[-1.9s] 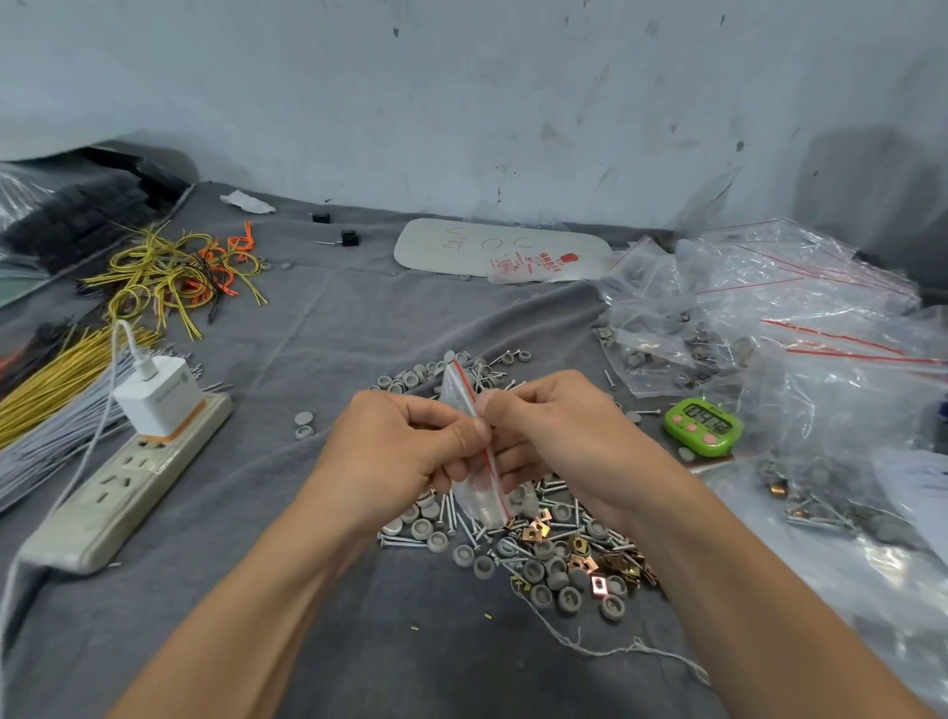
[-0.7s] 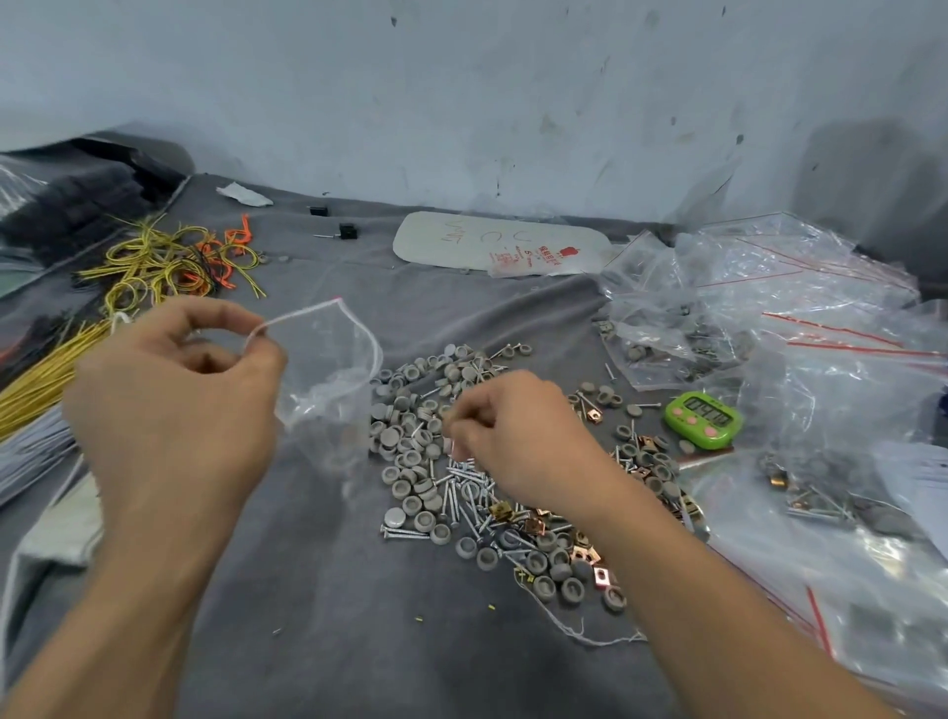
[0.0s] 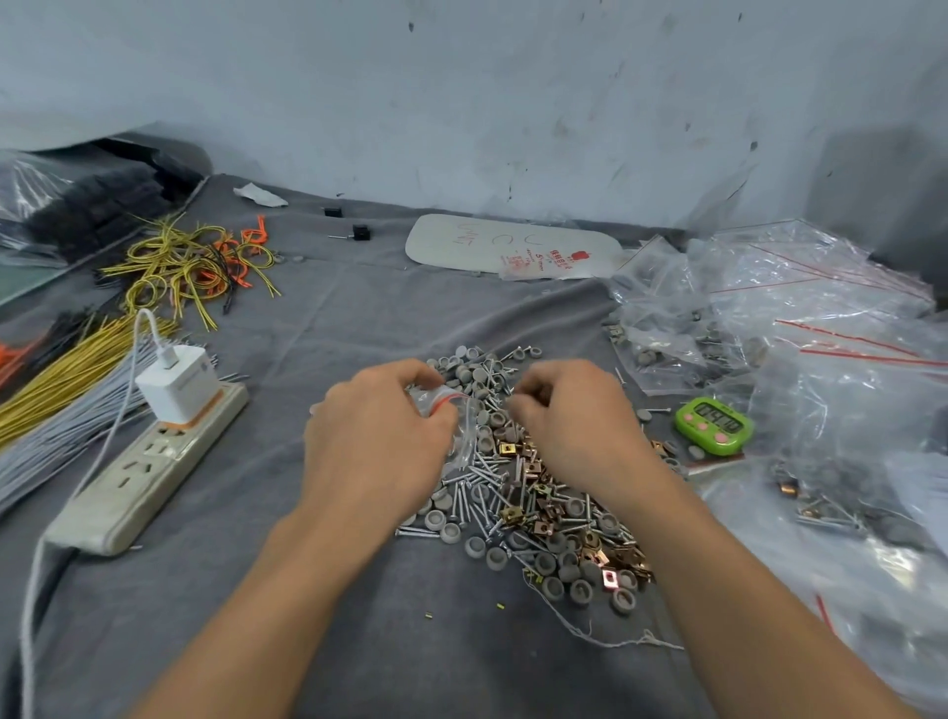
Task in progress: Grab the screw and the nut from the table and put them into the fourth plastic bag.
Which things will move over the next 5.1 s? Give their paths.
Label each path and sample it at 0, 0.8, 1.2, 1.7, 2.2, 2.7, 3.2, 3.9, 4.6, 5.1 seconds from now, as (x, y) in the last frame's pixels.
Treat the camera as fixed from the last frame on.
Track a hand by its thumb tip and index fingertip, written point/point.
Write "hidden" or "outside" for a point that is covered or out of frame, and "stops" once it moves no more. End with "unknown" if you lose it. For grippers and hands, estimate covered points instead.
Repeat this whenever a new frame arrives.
clear zip bag with red strip: (447, 422) (424, 408) (326, 342) (427, 422) (427, 405) (404, 420) (410, 426) (422, 414) (427, 428) (437, 448)
left hand: (455, 388)/(444, 380) (411, 348)/(421, 355) (277, 257)/(291, 260) (423, 387)/(416, 379) (428, 399)/(423, 349) (383, 374)/(390, 345) (395, 382)/(405, 364) (400, 379)/(422, 359) (399, 381)/(414, 362) (418, 393)/(447, 384)
right hand: (506, 397)/(508, 414) (488, 364)/(468, 373) (490, 474)/(479, 457) (493, 430)/(485, 433) (433, 415)/(434, 418) (488, 407)/(466, 406) (513, 449)/(494, 444) (435, 426)/(413, 418) (517, 443)/(510, 434) (432, 408)/(415, 426)

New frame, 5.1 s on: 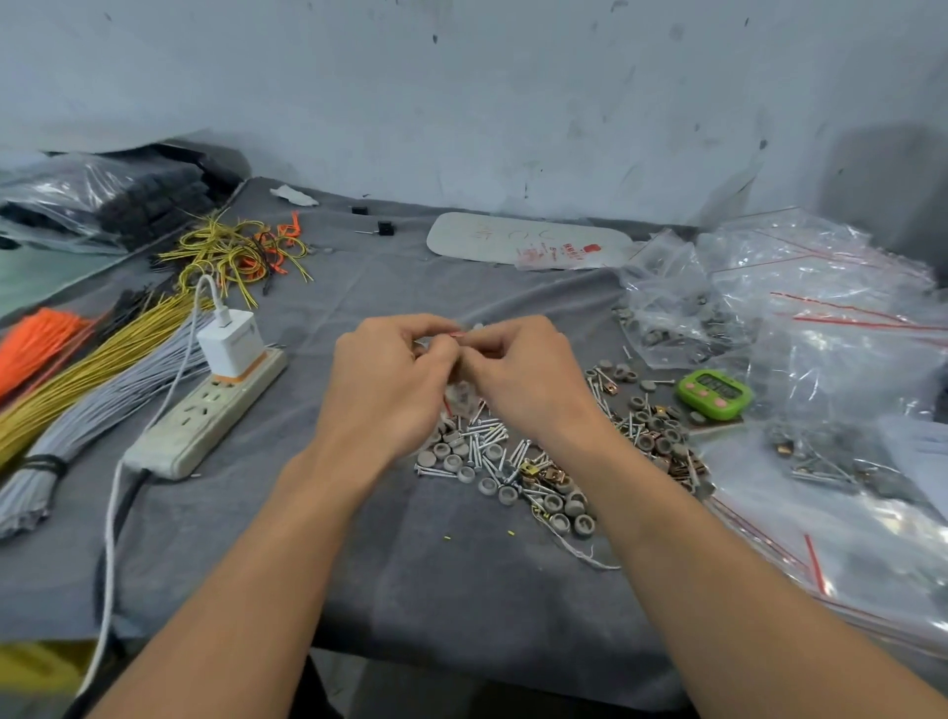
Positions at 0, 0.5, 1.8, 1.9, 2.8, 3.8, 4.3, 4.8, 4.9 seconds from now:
clear zip bag with red strip: (456, 388) (449, 377) (463, 388) (461, 377) (438, 367) (454, 376) (469, 363) (489, 328) (492, 320)
left hand: (440, 339)/(465, 333) (417, 337)/(446, 322) (452, 344)/(474, 335) (431, 331)/(455, 321) (406, 324)/(437, 312) (373, 291)/(424, 324) (438, 322)/(443, 327) (478, 396)/(490, 377) (474, 403)/(487, 379)
right hand: (452, 354)/(437, 368) (514, 427)/(497, 429) (446, 378)/(437, 386) (466, 339)/(452, 341) (518, 405)/(519, 404) (475, 371)/(462, 362) (517, 434)/(479, 387) (511, 364)/(488, 361) (509, 357)/(490, 353)

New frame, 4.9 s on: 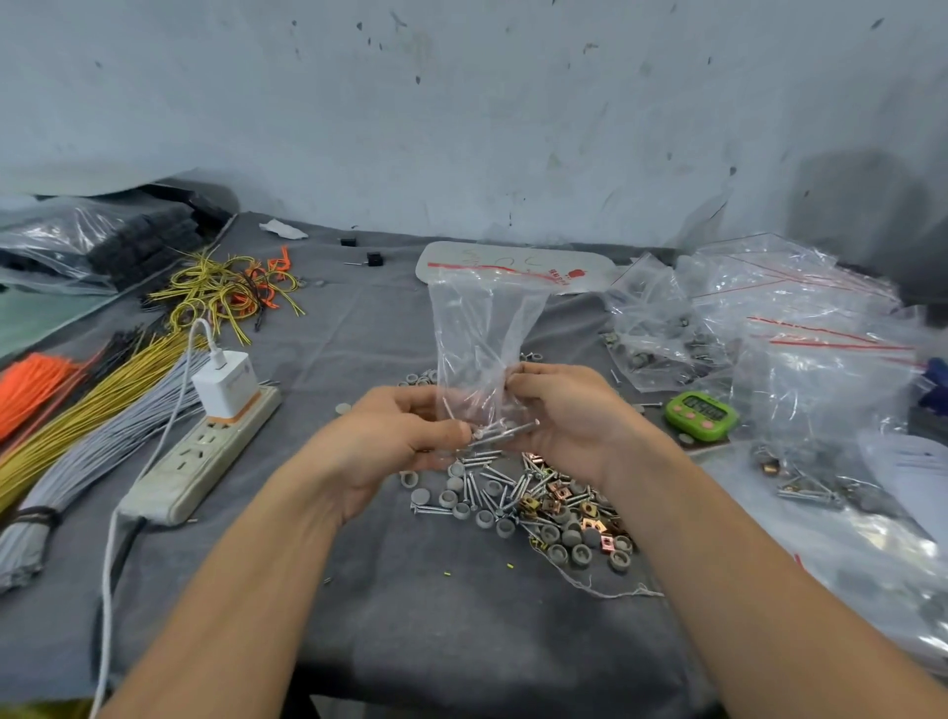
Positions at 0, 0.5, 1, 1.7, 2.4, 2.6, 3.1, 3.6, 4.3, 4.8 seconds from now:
clear zip bag with red strip: (483, 356) (475, 342) (468, 337) (516, 337) (516, 347) (523, 351) (509, 352) (505, 343) (494, 408) (494, 409)
left hand: (468, 438)/(480, 413) (452, 398)/(455, 382) (454, 448)/(455, 402) (444, 451)/(475, 390) (456, 420)/(463, 404) (449, 400)/(461, 400) (443, 457)/(471, 415) (441, 462)/(468, 434) (473, 406)/(472, 393) (434, 352)/(435, 352)
right hand: (501, 390)/(482, 387) (487, 416)/(491, 386) (476, 407)/(470, 394) (524, 395)/(510, 382) (527, 415)/(504, 382) (527, 421)/(503, 372) (518, 405)/(509, 373) (517, 393)/(509, 379) (508, 386)/(506, 393) (518, 346)/(524, 347)

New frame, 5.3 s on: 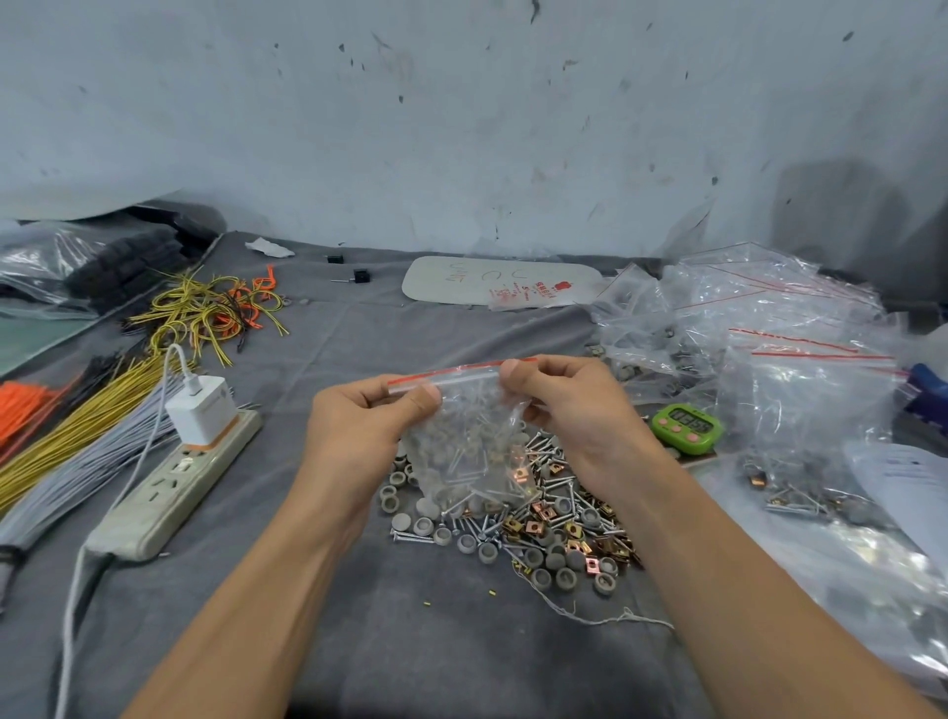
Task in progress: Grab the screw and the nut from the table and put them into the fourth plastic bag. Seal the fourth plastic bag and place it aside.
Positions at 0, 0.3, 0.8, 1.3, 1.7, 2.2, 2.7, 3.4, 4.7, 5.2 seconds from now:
clear zip bag with red strip: (467, 437) (469, 442) (471, 445) (472, 447) (471, 445) (468, 442) (467, 445) (471, 451) (465, 457) (540, 443)
left hand: (436, 396)/(437, 388) (445, 396)/(447, 392) (461, 392)/(457, 388) (468, 401)/(462, 400) (461, 398)/(454, 394) (454, 390)/(447, 397) (451, 394)/(446, 396) (473, 398)/(465, 399) (459, 407)/(449, 381) (521, 387)/(513, 364)
right hand: (495, 370)/(496, 382) (467, 399)/(467, 392) (466, 402)/(462, 395) (469, 405)/(467, 401) (473, 399)/(470, 397) (480, 387)/(481, 401) (481, 398)/(483, 393) (467, 406)/(469, 391) (468, 392)/(472, 426) (546, 418)/(543, 443)

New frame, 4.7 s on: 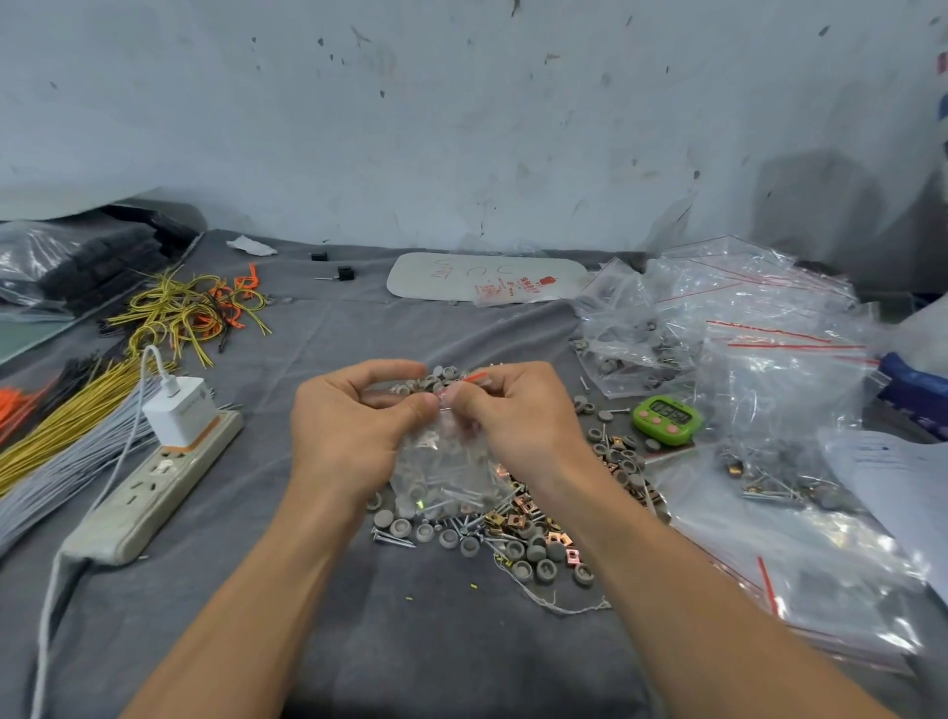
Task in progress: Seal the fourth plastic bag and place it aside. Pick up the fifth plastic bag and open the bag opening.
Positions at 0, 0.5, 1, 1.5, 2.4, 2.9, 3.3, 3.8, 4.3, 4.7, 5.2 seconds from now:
clear zip bag with red strip: (444, 452) (518, 437) (766, 414) (773, 424) stops
clear zip bag with red strip: hidden hidden hidden hidden (748, 510) (722, 434) (654, 398) (497, 388) (437, 443) (445, 430) (434, 431)
left hand: (439, 403)/(427, 377) (500, 382)/(491, 359) (712, 382)/(717, 332) (736, 538)/(724, 480) (695, 519)/(684, 426) (742, 548)/(731, 544) (627, 416)/(630, 401) (447, 389)/(463, 389) (451, 485)/(479, 486) (491, 480)/(484, 486) (477, 473)/(478, 493)
right hand: (447, 388)/(451, 421) (524, 412)/(522, 437) (830, 350)/(850, 344) (765, 460)/(739, 434) (800, 463)/(770, 460) (839, 422)/(827, 402) (739, 412)/(733, 404) (580, 392)/(581, 405) (465, 445)/(454, 466) (461, 453)/(460, 469) (483, 445)/(474, 469)

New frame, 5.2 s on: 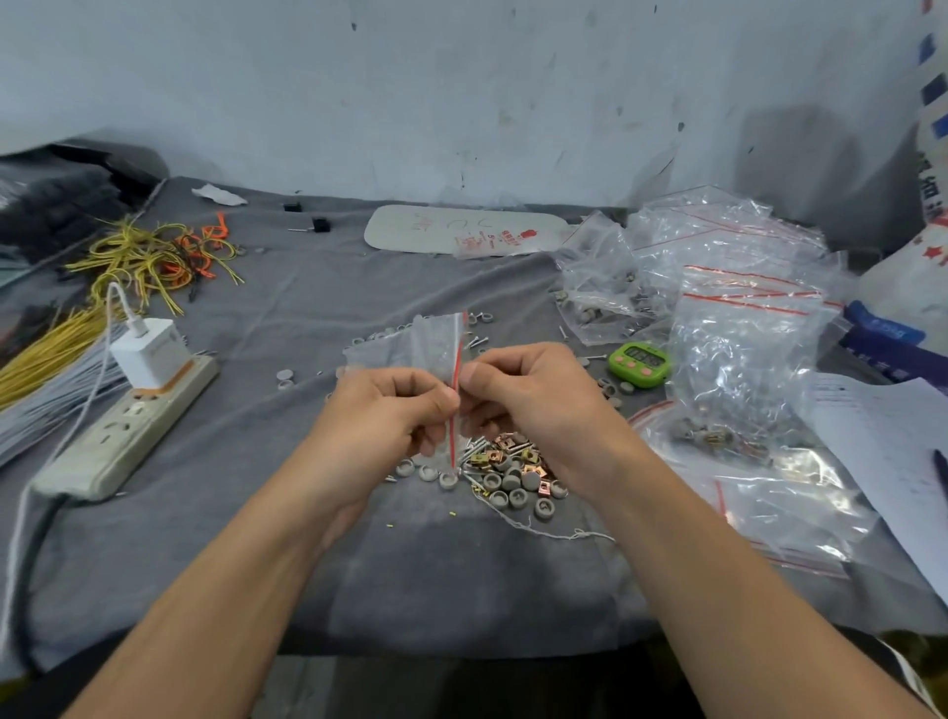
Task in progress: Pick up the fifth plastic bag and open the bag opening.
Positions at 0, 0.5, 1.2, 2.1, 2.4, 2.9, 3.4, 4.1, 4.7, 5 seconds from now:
clear zip bag with red strip: (412, 363) (438, 385) (427, 354) (380, 350) (427, 351) (344, 387) (380, 423) (343, 414) (420, 400) (404, 369)
left hand: (455, 405)/(455, 420) (380, 354)/(360, 368) (448, 405)/(479, 353) (459, 441)/(499, 337) (453, 489)/(503, 364) (394, 432)/(430, 316) (408, 485)/(417, 326) (413, 475)/(428, 324) (455, 445)/(428, 284) (439, 397)/(410, 263)
right hand: (461, 379)/(452, 400) (495, 365)/(503, 393) (442, 384)/(423, 374) (429, 363)/(415, 349) (445, 370)/(409, 352) (456, 379)/(437, 361) (530, 421)/(500, 414) (528, 403)/(518, 408) (414, 379)/(394, 392) (426, 359)/(406, 336)

